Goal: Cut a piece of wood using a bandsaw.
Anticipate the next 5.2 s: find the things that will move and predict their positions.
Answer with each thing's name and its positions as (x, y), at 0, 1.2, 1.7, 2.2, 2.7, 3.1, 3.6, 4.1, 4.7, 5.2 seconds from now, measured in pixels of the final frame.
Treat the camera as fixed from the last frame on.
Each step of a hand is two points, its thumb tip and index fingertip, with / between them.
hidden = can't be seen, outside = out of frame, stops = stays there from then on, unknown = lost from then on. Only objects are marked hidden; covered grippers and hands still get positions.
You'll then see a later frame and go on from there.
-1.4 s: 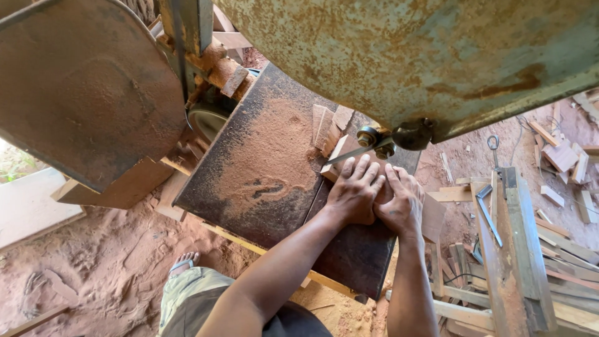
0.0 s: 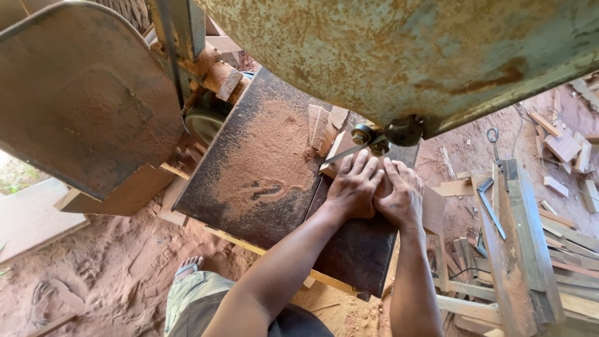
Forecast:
reddish-brown wooden plank: (386, 182) (388, 182) (387, 183) (387, 186) (374, 263) (380, 231) (359, 272) (354, 256) (368, 220) (369, 216)
left hand: (369, 196)/(381, 169) (369, 197)/(382, 170) (368, 197)/(381, 170) (369, 197)/(381, 171) (335, 276)/(337, 228) (322, 315)/(338, 258) (322, 318)/(346, 286) (339, 271)/(348, 245) (355, 235)/(360, 209) (359, 236)/(363, 206)
right hand: (372, 193)/(386, 159) (374, 194)/(388, 158) (372, 192)/(387, 157) (371, 190)/(389, 160) (353, 271)/(366, 239) (382, 218)/(420, 217) (346, 289)/(365, 240) (346, 287)/(381, 253) (358, 248)/(388, 213) (361, 243)/(389, 209)

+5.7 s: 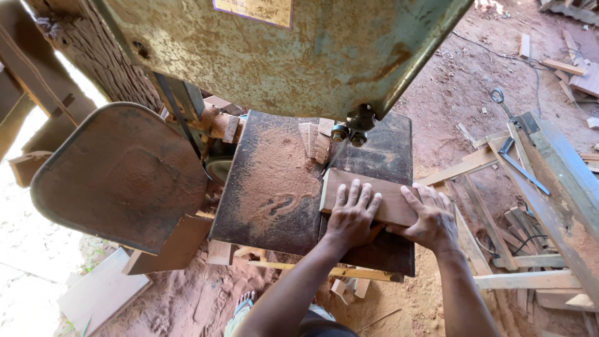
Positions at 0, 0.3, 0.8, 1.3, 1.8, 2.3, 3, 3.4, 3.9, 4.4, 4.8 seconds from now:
reddish-brown wooden plank: (387, 203) (387, 203) (387, 203) (386, 201) (386, 199) (385, 197) (384, 195) (381, 193) stops
left hand: (382, 224)/(377, 196) (382, 223)/(377, 196) (382, 223)/(377, 195) (382, 221)/(377, 193) (383, 221)/(377, 192) (383, 219)/(377, 191) (380, 215)/(374, 188) stops

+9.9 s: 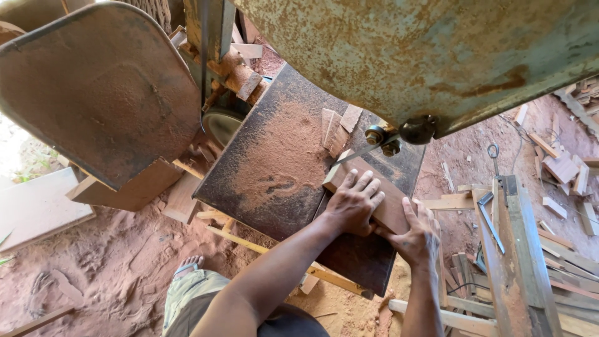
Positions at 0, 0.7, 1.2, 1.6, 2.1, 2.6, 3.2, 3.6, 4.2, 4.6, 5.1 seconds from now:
reddish-brown wooden plank: (383, 197) (384, 196) (384, 196) (384, 196) (386, 194) (387, 193) (387, 191) (387, 190) (389, 187) stops
left hand: (373, 222)/(381, 191) (374, 221)/(382, 191) (374, 220)/(383, 190) (375, 220)/(383, 190) (375, 219)/(383, 189) (380, 218)/(384, 187) (380, 214)/(384, 184) (380, 215)/(385, 183) (385, 211)/(386, 179) stops
right hand: (376, 232)/(405, 201) (376, 230)/(406, 199) (376, 230)/(406, 198) (377, 229)/(407, 197) (379, 228)/(408, 197) (380, 227)/(409, 194) (380, 224)/(408, 192) (380, 223)/(408, 191) (384, 218)/(410, 185) stops

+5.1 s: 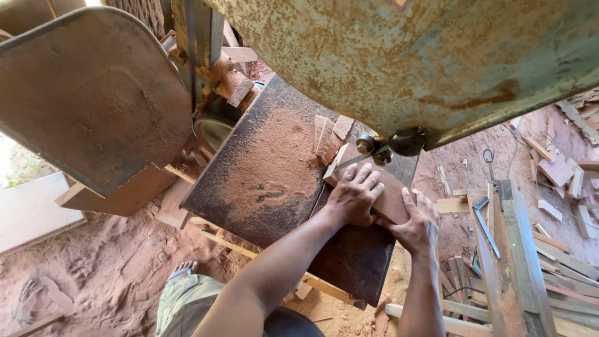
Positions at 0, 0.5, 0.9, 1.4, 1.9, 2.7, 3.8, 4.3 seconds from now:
reddish-brown wooden plank: (384, 190) (384, 190) (384, 189) (384, 189) (387, 207) outside outside outside
left hand: (376, 214)/(380, 183) (376, 212)/(381, 182) (377, 212)/(381, 181) (378, 212)/(381, 181) (371, 226)/(387, 199) (346, 323)/(358, 311) (331, 245)/(330, 236) outside
right hand: (377, 223)/(403, 191) (379, 223)/(404, 189) (378, 222)/(402, 189) (376, 220)/(403, 188) (373, 239)/(407, 214) outside outside outside

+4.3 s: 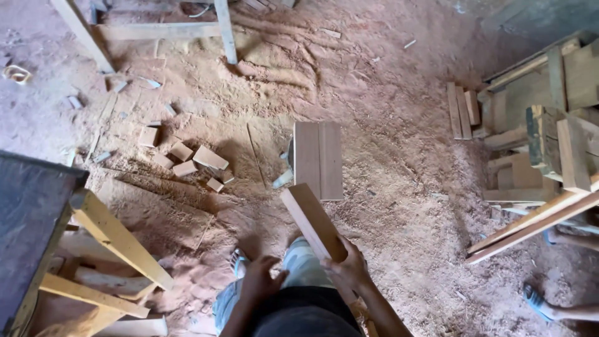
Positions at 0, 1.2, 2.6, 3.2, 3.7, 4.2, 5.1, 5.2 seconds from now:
reddish-brown wooden plank: (323, 242) (332, 195) hidden hidden hidden hidden hidden hidden
reddish-brown wooden plank: (307, 159) (295, 188) outside outside outside outside outside outside
left hand: (283, 272)/(276, 260) (293, 220)/(283, 228) outside outside outside outside outside outside
right hand: (320, 262)/(334, 232) (318, 222)/(344, 205) outside outside outside outside outside outside

